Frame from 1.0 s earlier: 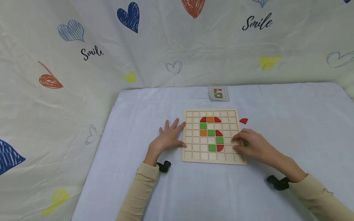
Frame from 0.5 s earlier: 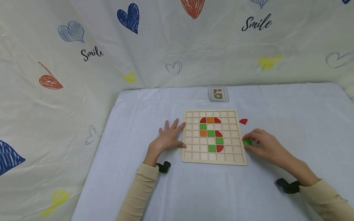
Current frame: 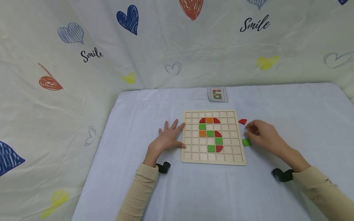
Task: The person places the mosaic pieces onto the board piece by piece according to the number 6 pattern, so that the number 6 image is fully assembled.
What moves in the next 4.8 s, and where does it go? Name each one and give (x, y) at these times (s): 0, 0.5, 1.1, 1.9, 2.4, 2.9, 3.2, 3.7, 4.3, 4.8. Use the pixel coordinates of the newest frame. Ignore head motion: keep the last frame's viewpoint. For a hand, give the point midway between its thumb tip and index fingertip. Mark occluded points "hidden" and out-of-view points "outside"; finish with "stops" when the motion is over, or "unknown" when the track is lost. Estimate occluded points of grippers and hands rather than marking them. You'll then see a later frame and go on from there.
red quarter-circle mosaic piece: (243, 122) (243, 121) (242, 122) (239, 124) (224, 133) (211, 142) (207, 147) (205, 148) stops
right hand: (251, 132) (250, 121) (249, 123) (241, 125) (227, 133) (213, 143) (209, 145) (207, 147) (204, 149) (207, 150)

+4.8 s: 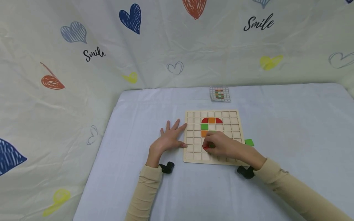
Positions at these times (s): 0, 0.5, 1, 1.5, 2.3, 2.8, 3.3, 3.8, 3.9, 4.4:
green square mosaic piece: (249, 143) (249, 143) (249, 143) (248, 142) (247, 139) (239, 137) (223, 139) (211, 139) (209, 139) hidden
right hand: (210, 150) (223, 145) (244, 142) (252, 144) (252, 141) (245, 139) (230, 140) (216, 141) (214, 141) unknown

